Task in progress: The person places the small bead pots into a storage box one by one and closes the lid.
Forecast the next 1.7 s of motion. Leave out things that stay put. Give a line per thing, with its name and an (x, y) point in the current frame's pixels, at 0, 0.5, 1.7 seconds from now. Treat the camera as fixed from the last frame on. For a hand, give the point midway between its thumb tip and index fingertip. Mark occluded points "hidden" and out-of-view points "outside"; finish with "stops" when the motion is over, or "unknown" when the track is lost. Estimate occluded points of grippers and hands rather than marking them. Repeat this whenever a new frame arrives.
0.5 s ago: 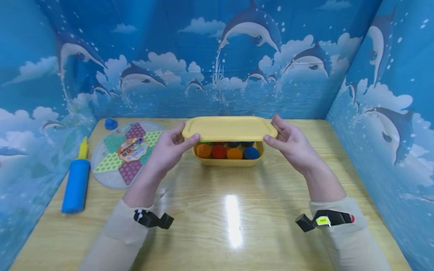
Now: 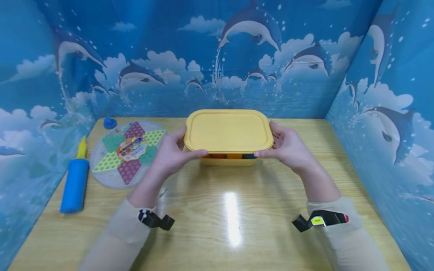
yellow storage box lid: (229, 131) (229, 133) (228, 140)
left hand: (196, 135) (199, 138) (200, 145)
right hand: (260, 135) (257, 137) (253, 145)

